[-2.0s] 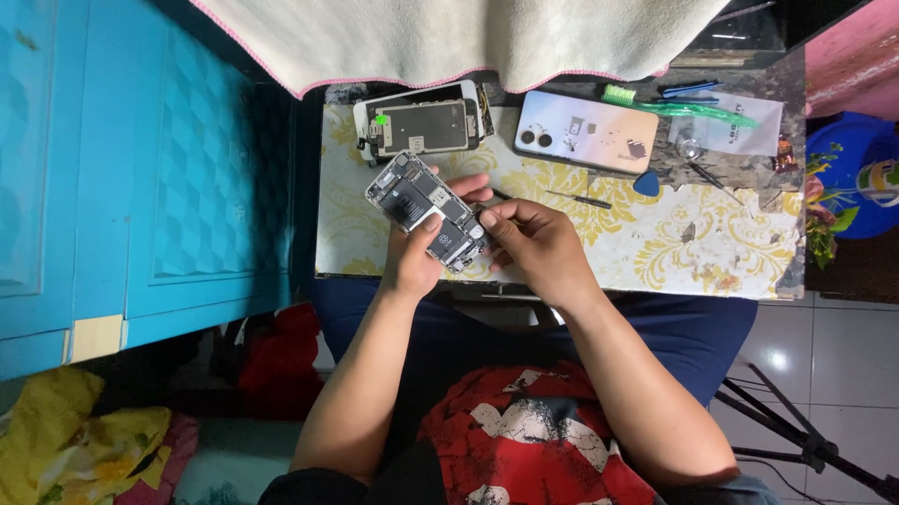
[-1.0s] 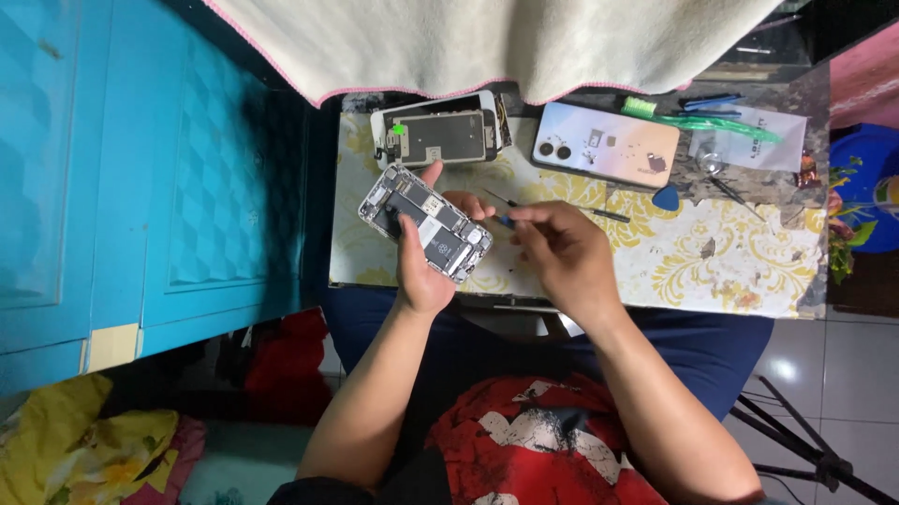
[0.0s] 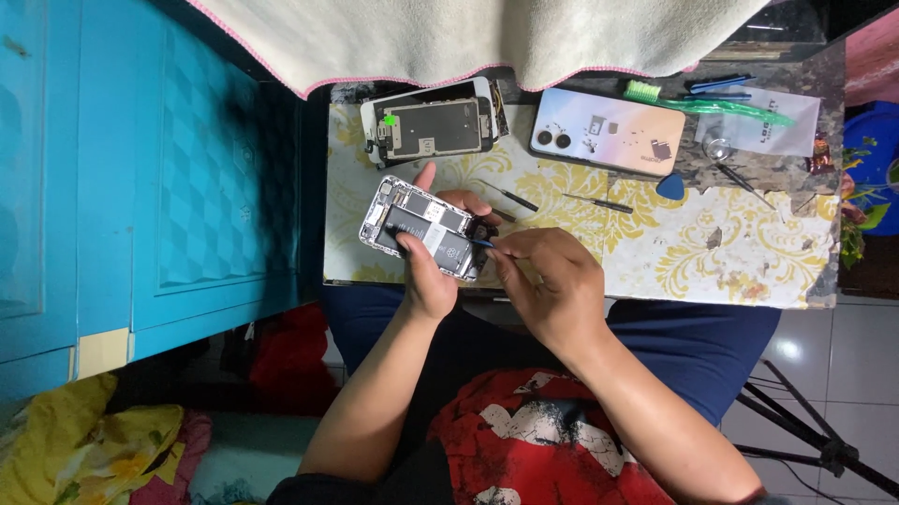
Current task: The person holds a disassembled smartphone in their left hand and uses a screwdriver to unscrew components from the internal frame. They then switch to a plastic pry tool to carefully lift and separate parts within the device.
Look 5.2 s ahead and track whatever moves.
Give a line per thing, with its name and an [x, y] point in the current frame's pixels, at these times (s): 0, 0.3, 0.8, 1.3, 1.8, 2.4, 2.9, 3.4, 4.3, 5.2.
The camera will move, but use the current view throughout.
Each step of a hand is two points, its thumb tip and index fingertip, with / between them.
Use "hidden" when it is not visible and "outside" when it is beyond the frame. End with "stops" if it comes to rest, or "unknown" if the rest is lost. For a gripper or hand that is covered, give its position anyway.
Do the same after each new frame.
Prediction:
blue plastic pry pick: [482, 243] [481, 244] [471, 252] [487, 246] [501, 229] [492, 213] [495, 219] [526, 224] [488, 239] [479, 228]
left hand: [392, 237]/[429, 166] [396, 244]/[433, 167] [394, 248]/[426, 169] [394, 247]/[427, 168] [383, 235]/[420, 163] [392, 237]/[427, 163] [400, 224]/[439, 164] [386, 217]/[425, 160] [387, 228]/[422, 161] [411, 241]/[430, 166]
right hand: [496, 247]/[500, 248] [499, 247]/[499, 247] [479, 264]/[475, 264] [505, 252]/[503, 252] [512, 236]/[514, 227] [502, 226]/[493, 227] [513, 217]/[508, 212] [537, 221]/[538, 216] [498, 247]/[505, 247] [491, 235]/[493, 233]

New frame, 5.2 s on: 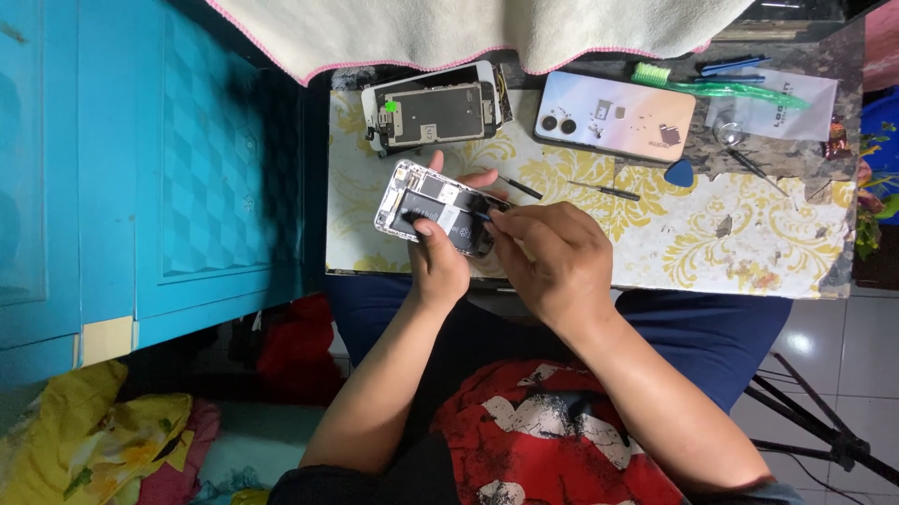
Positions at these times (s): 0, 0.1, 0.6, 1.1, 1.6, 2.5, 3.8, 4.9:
opened smartphone body with exposed battery: [438, 209] [438, 209] [437, 207] [433, 206] [430, 206] [432, 201] [448, 194] [439, 195]
blue plastic pry pick: [482, 216] [480, 216] [473, 223] [485, 229] [510, 219] hidden hidden [514, 225]
left hand: [413, 230]/[433, 154] [414, 231]/[432, 155] [414, 230]/[423, 156] [402, 225]/[426, 153] [430, 204]/[423, 153] [394, 257]/[448, 146] [402, 210]/[438, 179] [447, 173]/[455, 160]
right hand: [495, 223]/[496, 220] [493, 225]/[494, 223] [483, 235]/[481, 239] [501, 234]/[495, 232] [531, 222]/[514, 213] [469, 241]/[477, 239] [461, 248]/[455, 242] [513, 231]/[514, 211]

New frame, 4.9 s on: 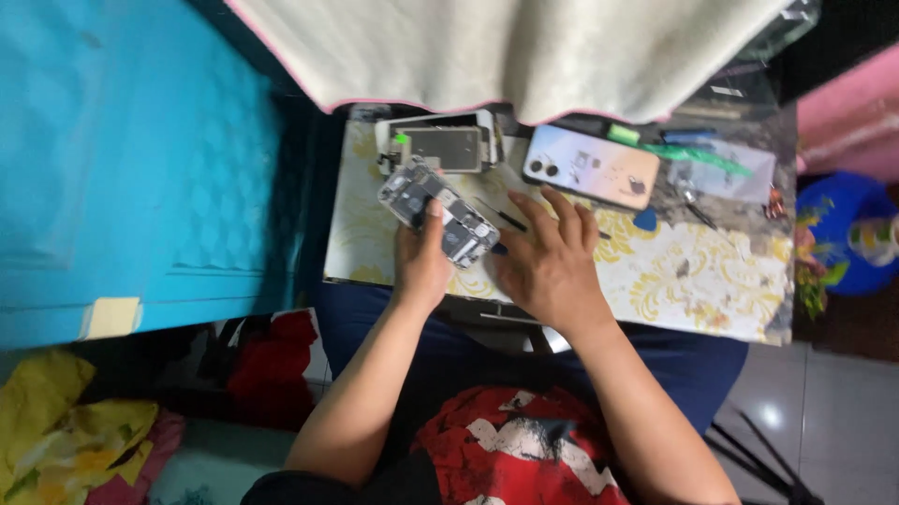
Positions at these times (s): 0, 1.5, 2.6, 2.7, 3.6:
opened smartphone body with exposed battery: [437, 213] [457, 227] [469, 207] [466, 208] [458, 204]
blue plastic pry pick: [500, 248] hidden [539, 234] [557, 231] [535, 202]
left hand: [447, 193]/[454, 186] [444, 216]/[442, 185] [443, 198]/[430, 188] [438, 202]/[425, 194] [472, 223]/[460, 181]
right hand: [499, 253]/[501, 235] [508, 262]/[507, 239] [544, 250]/[546, 246] [566, 242]/[556, 252] [541, 211]/[540, 197]

